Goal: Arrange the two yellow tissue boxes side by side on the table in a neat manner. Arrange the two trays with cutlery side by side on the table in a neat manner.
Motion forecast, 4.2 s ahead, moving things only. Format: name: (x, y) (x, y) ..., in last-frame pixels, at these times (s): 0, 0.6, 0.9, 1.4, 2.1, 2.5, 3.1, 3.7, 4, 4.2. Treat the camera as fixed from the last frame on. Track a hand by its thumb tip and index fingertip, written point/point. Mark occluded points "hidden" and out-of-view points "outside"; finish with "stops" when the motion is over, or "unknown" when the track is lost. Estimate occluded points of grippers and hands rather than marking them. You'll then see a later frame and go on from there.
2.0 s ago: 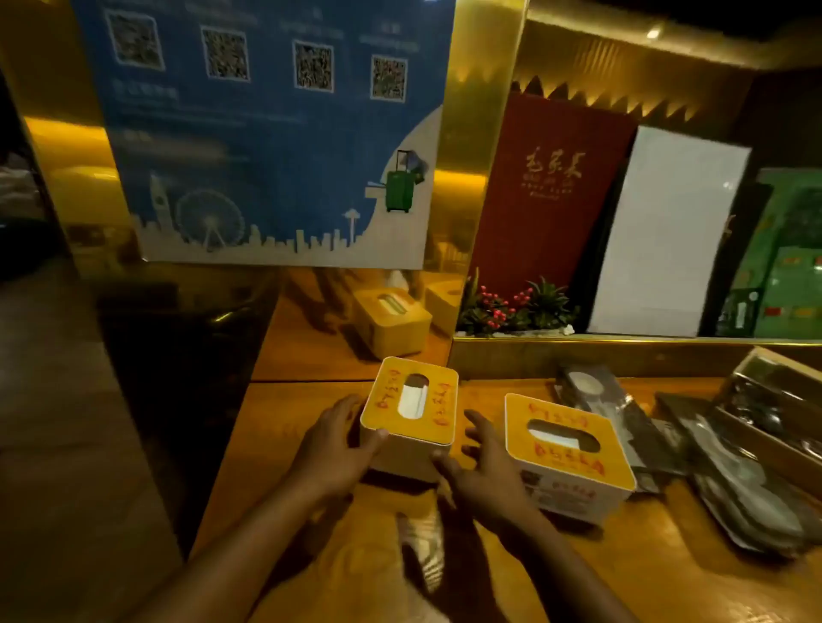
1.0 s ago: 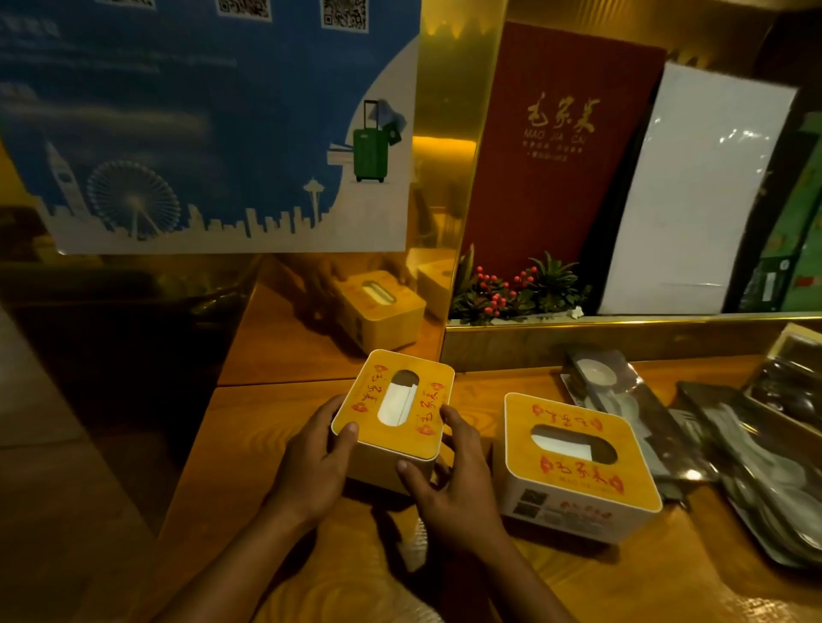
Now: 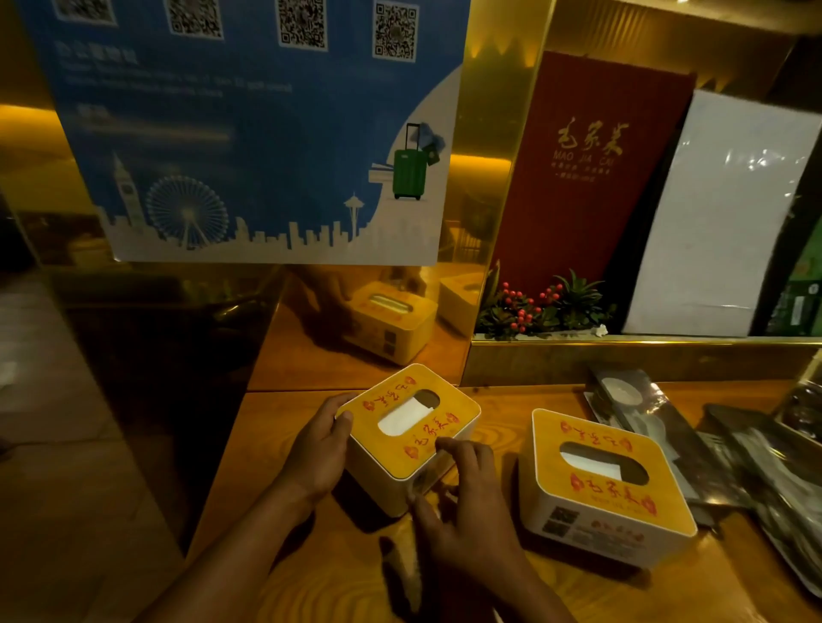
yellow-topped tissue box: (606, 483) (606, 483) (606, 483) (606, 483) (602, 480) (550, 447) (530, 438) stops
clear tray with white spoons and small dish: (664, 438) (664, 438) (664, 438) (664, 438) (664, 438) (664, 438) (664, 438) (644, 440) (630, 447) (623, 453)
left hand: (348, 409)/(363, 394) (379, 399)/(343, 363) (387, 418)/(363, 392) (379, 464)/(360, 426) (591, 521)/(572, 449) (534, 489)/(526, 441) (506, 495)/(501, 445) (736, 520)/(692, 458) (719, 529)/(717, 478) (720, 536)/(747, 497)
right hand: (402, 494)/(435, 431) (445, 461)/(498, 435) (421, 458)/(489, 406) (441, 468)/(449, 409) (659, 541)/(668, 489) (606, 481)/(603, 436) (594, 472)/(596, 418) (703, 508)/(686, 457) (710, 517)/(692, 468) (697, 521)/(673, 468)

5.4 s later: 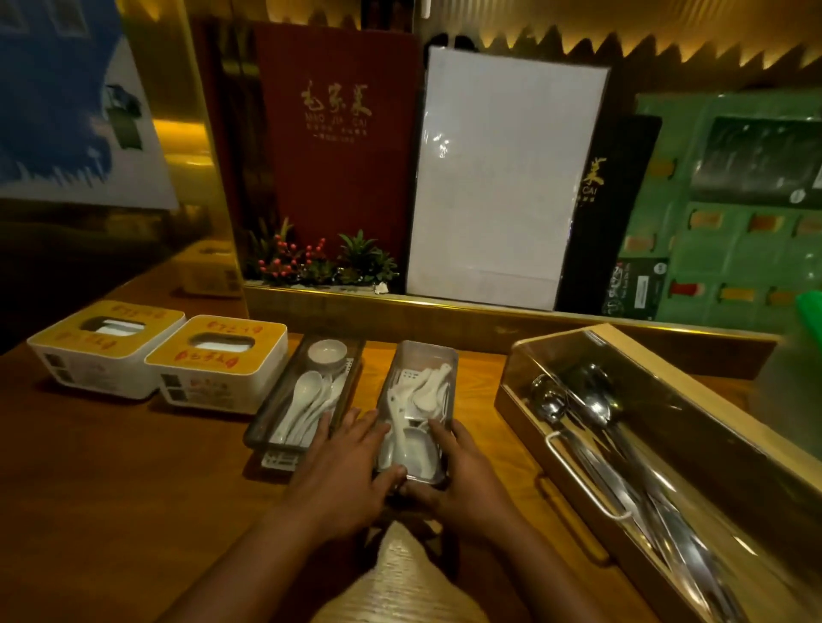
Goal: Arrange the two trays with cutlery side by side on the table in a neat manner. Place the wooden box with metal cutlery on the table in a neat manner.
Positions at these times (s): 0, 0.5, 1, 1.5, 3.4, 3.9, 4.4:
wooden box with metal cutlery: (649, 462) (649, 462) (649, 462) (642, 468) (572, 414) (551, 408) (569, 408)
left hand: (405, 458)/(390, 407) (401, 446)/(383, 399) (410, 445)/(393, 400) (546, 385)/(511, 350) (535, 397)/(492, 386) unknown
right hand: (393, 482)/(426, 412) (393, 470)/(424, 399) (462, 500)/(487, 424) outside (720, 391)/(697, 373) (738, 385)/(702, 367) outside

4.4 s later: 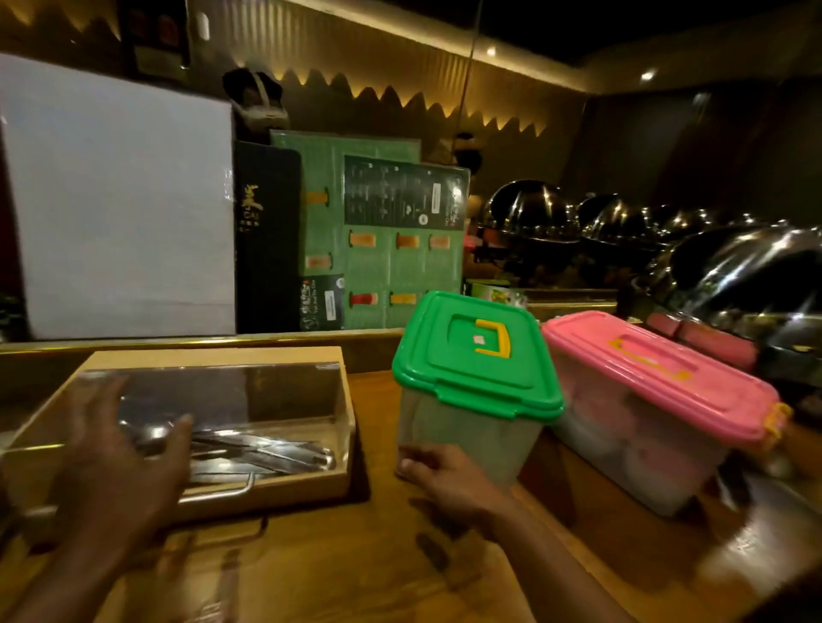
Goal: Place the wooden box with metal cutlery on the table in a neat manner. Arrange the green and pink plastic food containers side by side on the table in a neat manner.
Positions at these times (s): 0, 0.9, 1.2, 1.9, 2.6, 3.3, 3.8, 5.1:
plastic container with green lid: (475, 383) (474, 387) (464, 386) (456, 388) (433, 390) stops
plastic container with pink lid: (652, 401) (652, 401) (652, 401) (652, 401) (652, 401) (645, 403) (615, 381) (602, 367)
left hand: (195, 414)/(144, 370) (479, 379)/(428, 351) (491, 393)/(439, 372) (501, 418)/(457, 390) (640, 422)/(608, 378) (799, 444)/(669, 370) (696, 411)/(629, 353) (662, 393)/(613, 339)
right hand: (399, 461)/(395, 448) (518, 430)/(543, 369) (522, 430)/(538, 363) (534, 421)/(540, 356) (698, 389)/(689, 365) (766, 424)/(751, 386) (726, 409)/(718, 377) (698, 390)/(692, 364)

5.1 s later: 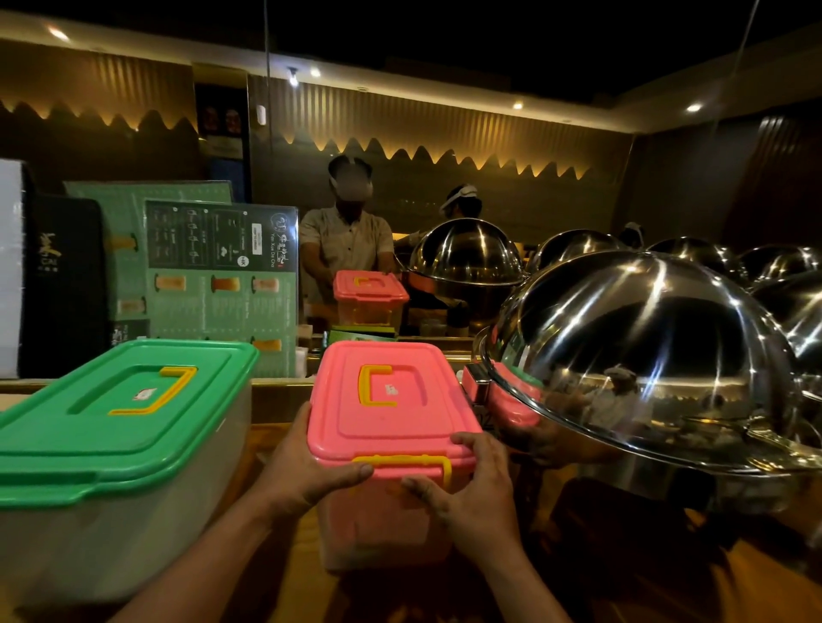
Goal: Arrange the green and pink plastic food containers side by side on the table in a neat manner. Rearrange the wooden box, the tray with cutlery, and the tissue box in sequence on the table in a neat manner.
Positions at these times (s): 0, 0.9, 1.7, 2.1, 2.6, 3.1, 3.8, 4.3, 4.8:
plastic container with green lid: (118, 452) (118, 452) (132, 450) (173, 452) (212, 446) (214, 446) (216, 443) stops
left hand: (368, 482)/(342, 399) (294, 448)/(263, 380) outside (47, 502)/(56, 422) (88, 503)/(115, 416) (101, 499)/(119, 413) (109, 497)/(120, 412) (19, 452)/(10, 388) outside
right hand: (405, 483)/(450, 441) (363, 458)/(385, 429) (63, 504)/(165, 446) (135, 497)/(212, 444) (186, 486)/(254, 442) (193, 485)/(261, 438) (199, 487)/(262, 436) (102, 449)/(147, 418) outside

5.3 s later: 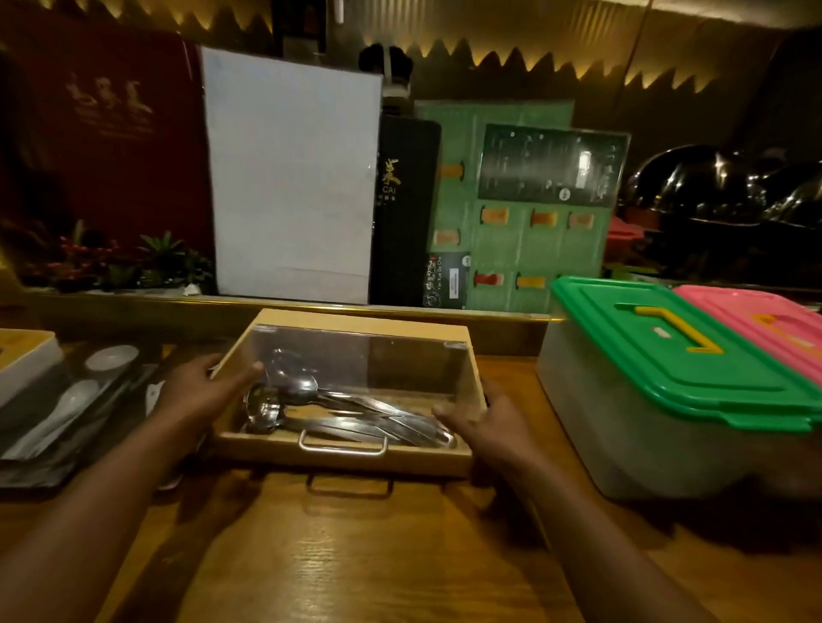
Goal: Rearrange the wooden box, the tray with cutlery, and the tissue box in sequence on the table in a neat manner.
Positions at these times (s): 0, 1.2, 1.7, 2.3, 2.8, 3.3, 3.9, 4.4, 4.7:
clear tray with white spoons and ladle: (164, 396) (164, 396) (164, 396) (164, 396) (164, 396) (164, 396) (176, 406) (235, 396) (285, 396)
wooden box with metal cutlery: (349, 393) (432, 383) (443, 382) (450, 383) (453, 383) (476, 383) stops
left hand: (262, 364)/(242, 357) (366, 362)/(338, 359) (387, 365)/(352, 356) (396, 363)/(358, 358) (396, 365)/(362, 358) (365, 364)/(316, 338) (103, 426)/(102, 398) (193, 440)/(194, 404) (254, 438)/(252, 391)
right hand: (432, 407)/(461, 378) (521, 397)/(541, 370) (529, 398)/(550, 355) (543, 419)/(550, 366) (549, 412)/(555, 360) (478, 407)/(487, 366) (105, 494)/(148, 410) (188, 481)/(213, 430) (258, 482)/(280, 433)

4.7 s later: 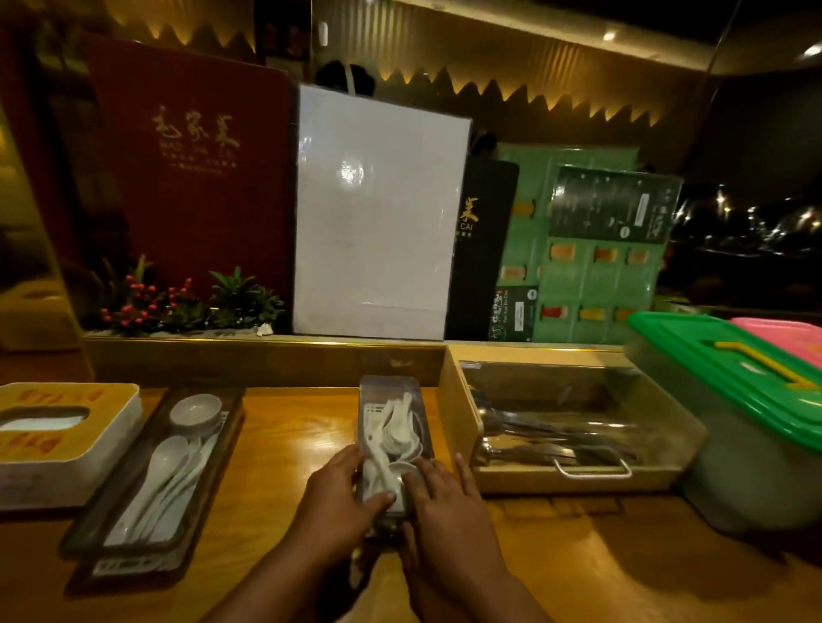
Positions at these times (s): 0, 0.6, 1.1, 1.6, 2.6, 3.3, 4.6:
clear tray with white spoons and small dish: (161, 473) (161, 473) (161, 473) (173, 458) (306, 448) (351, 441) (350, 438)
clear tray with white spoons and ladle: (392, 443) (421, 437) (421, 433) (426, 439) stops
left hand: (395, 497)/(376, 443) (431, 480)/(413, 430) (430, 474)/(411, 423) (211, 453)/(201, 422) (277, 484)/(274, 466) (337, 474)/(330, 444) (336, 471)/(329, 443)
right hand: (404, 545)/(409, 487) (438, 564)/(440, 494) (430, 555)/(438, 484) (234, 519)/(265, 448) (302, 549)/(309, 484) (363, 539)/(369, 478) (358, 538)/(358, 474)

